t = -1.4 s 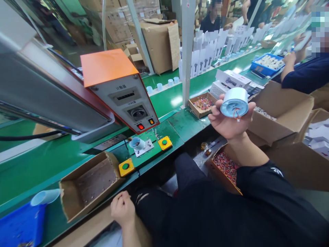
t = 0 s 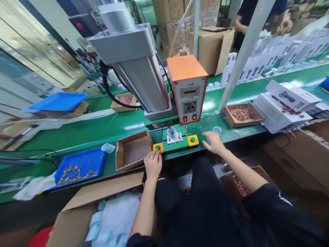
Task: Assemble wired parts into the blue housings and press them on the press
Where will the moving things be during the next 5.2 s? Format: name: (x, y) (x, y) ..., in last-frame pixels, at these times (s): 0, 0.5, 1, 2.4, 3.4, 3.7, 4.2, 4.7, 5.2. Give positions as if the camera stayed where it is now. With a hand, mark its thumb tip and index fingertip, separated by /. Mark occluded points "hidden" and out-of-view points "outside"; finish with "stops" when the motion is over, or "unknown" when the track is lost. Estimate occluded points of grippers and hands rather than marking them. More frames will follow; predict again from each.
light blue plastic housing: (217, 130) (217, 130) (217, 130) (217, 130) (172, 132) stops
left hand: (160, 153)/(160, 150) (161, 147)/(161, 144) (146, 151)/(147, 149) (150, 150)/(153, 149) (146, 145)/(146, 145) (146, 145)/(148, 143) (153, 137)/(155, 138) (171, 130)/(171, 131) (172, 130)/(171, 130)
right hand: (203, 140)/(203, 133) (193, 143)/(192, 140) (194, 144)/(192, 139) (207, 122)/(211, 110) (168, 136)/(169, 126) (167, 135)/(171, 126) (167, 136)/(171, 128) (170, 136)/(172, 128) (170, 136)/(172, 127)

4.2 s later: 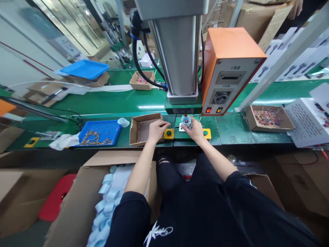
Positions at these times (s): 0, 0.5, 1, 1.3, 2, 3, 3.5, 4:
left hand: (168, 123)/(168, 123) (187, 119)/(186, 120) (188, 119)/(186, 120) (177, 118)/(179, 119) (170, 134)/(170, 130) (123, 182)/(127, 182) (146, 197)/(146, 200) (149, 180)/(153, 180)
right hand: (181, 125)/(187, 118) (184, 125)/(187, 117) (184, 125)/(187, 117) (188, 129)/(194, 117) (204, 136)/(204, 134) unknown

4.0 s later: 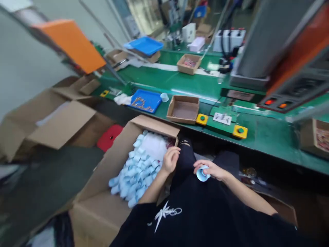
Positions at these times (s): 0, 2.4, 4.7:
light blue plastic housing: (203, 174) (223, 164) (239, 173)
left hand: (177, 150)/(179, 152) (178, 129)/(178, 131) (214, 165)/(212, 164)
right hand: (205, 170)/(195, 168) (204, 162)/(201, 161) (242, 180)/(225, 164)

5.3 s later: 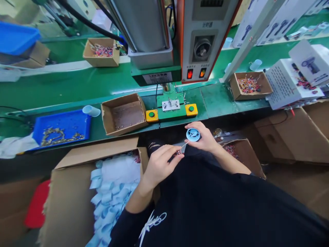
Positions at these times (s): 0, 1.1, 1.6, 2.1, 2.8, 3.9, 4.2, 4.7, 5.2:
light blue plastic housing: (193, 134) (185, 146) (179, 149) (176, 151) (174, 99) (170, 98) stops
left hand: (182, 153)/(183, 149) (181, 143)/(183, 144) unknown
right hand: (185, 141)/(185, 129) (180, 150)/(179, 140) (176, 155)/(175, 145) (176, 156)/(172, 145) (167, 106)/(169, 93) (192, 111)/(191, 105) (192, 113)/(190, 107) stops

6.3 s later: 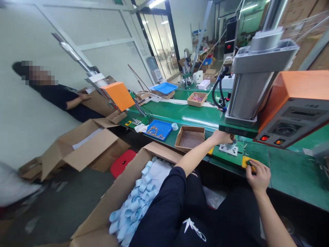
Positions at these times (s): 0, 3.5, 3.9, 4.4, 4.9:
light blue plastic housing: (230, 142) hidden (292, 146) stops
light blue plastic housing: hidden (209, 202) (213, 207) (220, 214) (226, 222)
right hand: (248, 166)/(249, 163) (206, 212)/(210, 198) unknown

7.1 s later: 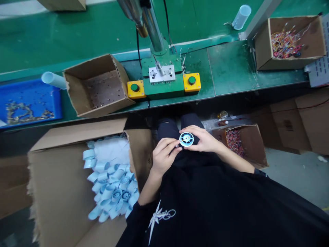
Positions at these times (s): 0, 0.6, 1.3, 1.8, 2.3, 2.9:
light blue plastic housing: (187, 139) (184, 140) (183, 140) (183, 142) (183, 143) (183, 145)
right hand: (184, 148)/(180, 133) (183, 147)/(177, 134) (182, 146)/(177, 135) (182, 147)/(176, 137) (182, 150)/(175, 138) (180, 153)/(175, 141)

